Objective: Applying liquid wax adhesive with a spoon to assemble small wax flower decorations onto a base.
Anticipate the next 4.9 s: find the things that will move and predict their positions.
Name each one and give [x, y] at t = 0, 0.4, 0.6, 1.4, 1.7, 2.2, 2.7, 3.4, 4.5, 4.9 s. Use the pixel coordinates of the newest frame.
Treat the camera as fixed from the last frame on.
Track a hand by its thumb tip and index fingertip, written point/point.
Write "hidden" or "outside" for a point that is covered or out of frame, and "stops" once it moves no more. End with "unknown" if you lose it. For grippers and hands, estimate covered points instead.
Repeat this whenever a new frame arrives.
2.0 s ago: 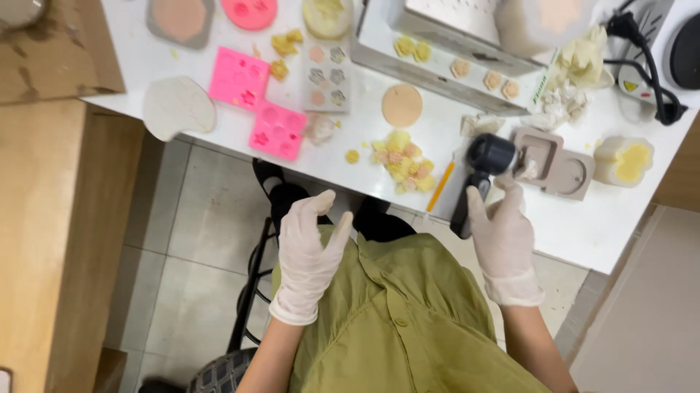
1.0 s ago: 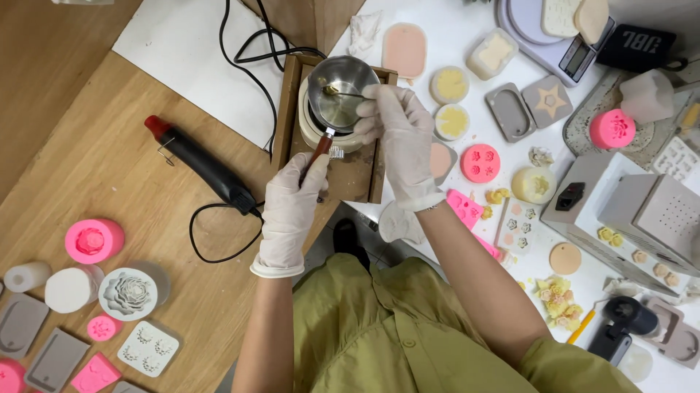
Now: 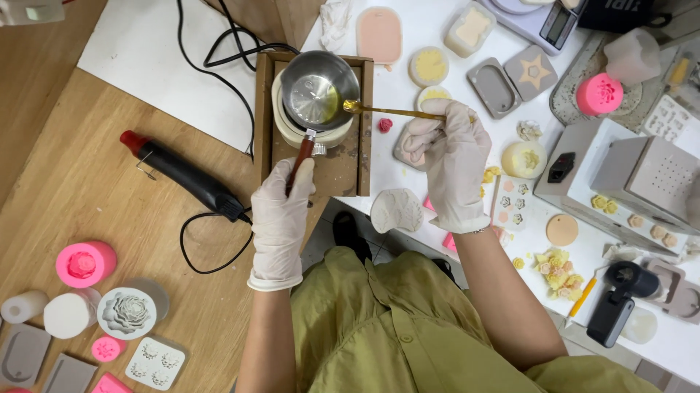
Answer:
long gold spoon: [400, 111] [573, 175] [676, 242] outside outside [633, 324] [629, 321] [673, 342] stops
small pale pink wax flower: hidden hidden hidden hidden hidden [566, 318] [574, 316] [574, 297] stops
small steel pot with wooden handle: [319, 91] [321, 108] [321, 108] hidden hidden hidden hidden hidden hidden hidden
left hand: [311, 165]/[307, 161] [332, 184]/[302, 165] [443, 216]/[437, 208] [582, 310]/[580, 296] [576, 305]/[574, 298] [564, 322]/[566, 310] [573, 321]/[574, 307] [572, 303]/[572, 289] stops
right hand: [460, 105]/[431, 108] [662, 199]/[611, 195] outside outside outside [681, 340]/[649, 332] [676, 337]/[644, 329] outside/[697, 361] stops

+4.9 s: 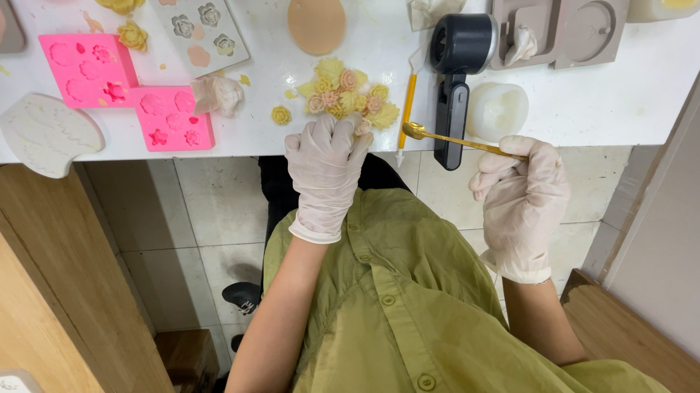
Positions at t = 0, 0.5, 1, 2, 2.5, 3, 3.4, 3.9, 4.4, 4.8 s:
long gold spoon: [470, 143] [471, 142] [472, 142] [471, 143] [436, 132] [423, 132] [415, 145] [436, 141] [448, 66] [385, 54]
left hand: [366, 132]/[354, 116] [364, 136]/[356, 119] [378, 164]/[362, 133] [374, 157]/[360, 123] stops
right hand: [553, 153]/[507, 152] [554, 153]/[509, 154] [556, 153]/[514, 154] [556, 155]/[511, 155] [502, 137]/[476, 134] [469, 151]/[448, 141] [442, 178]/[431, 159] [483, 177]/[457, 161] [510, 86]/[484, 77] [416, 89]/[408, 77]

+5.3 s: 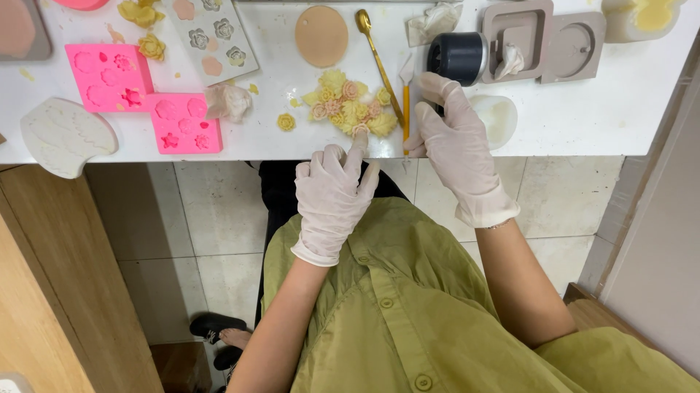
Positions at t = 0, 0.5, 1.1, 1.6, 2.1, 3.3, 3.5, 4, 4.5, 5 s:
black handheld fan: [452, 92] [453, 94] [466, 145] [438, 167] [420, 170] [417, 169] stops
right hand: [420, 108]/[420, 80] [436, 108]/[464, 111] [468, 153]/[451, 150] [426, 169]/[419, 179] [409, 180]/[407, 186] [409, 176]/[404, 186] stops

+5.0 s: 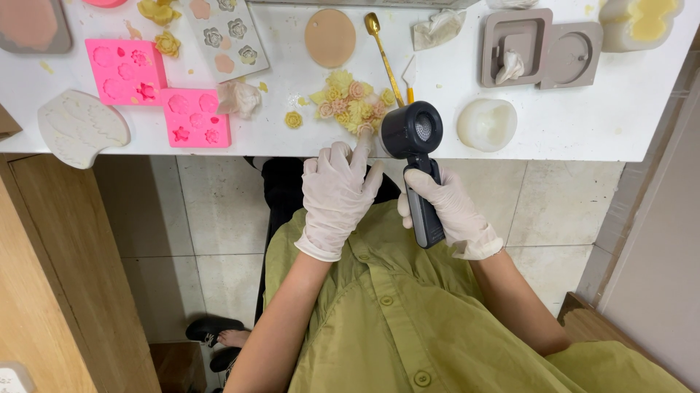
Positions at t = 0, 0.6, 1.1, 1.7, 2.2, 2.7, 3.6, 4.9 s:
black handheld fan: [418, 166] [420, 165] [421, 163] [427, 167] [427, 168] [423, 177] [415, 180] [427, 164]
left hand: [376, 163]/[365, 128] [376, 162]/[365, 128] [377, 162]/[367, 129] [349, 191]/[334, 162] [329, 203]/[311, 172] [295, 208]/[278, 170] [252, 200]/[247, 178] [323, 192]/[301, 172]
right hand: [411, 172]/[407, 184] [414, 172]/[410, 184] [415, 170]/[411, 184] [421, 172]/[416, 187] [421, 173]/[415, 189] [419, 180]/[407, 193] [423, 181]/[401, 193] [432, 165]/[414, 183]

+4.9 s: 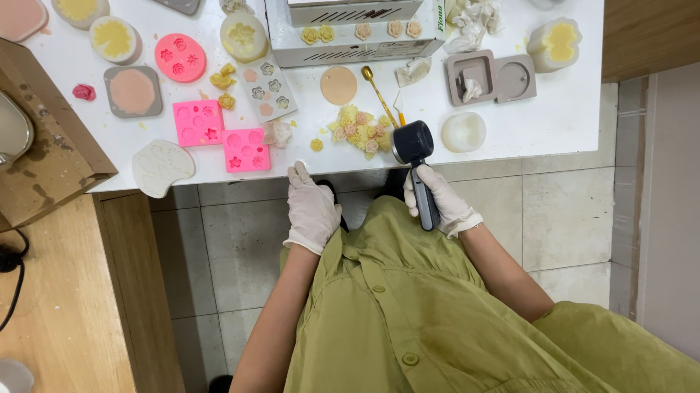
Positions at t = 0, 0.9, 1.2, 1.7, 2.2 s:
left hand: [338, 211]/[318, 196] [319, 199]/[309, 190] [321, 199]/[309, 187] [316, 199]/[303, 182] [316, 195]/[300, 175]

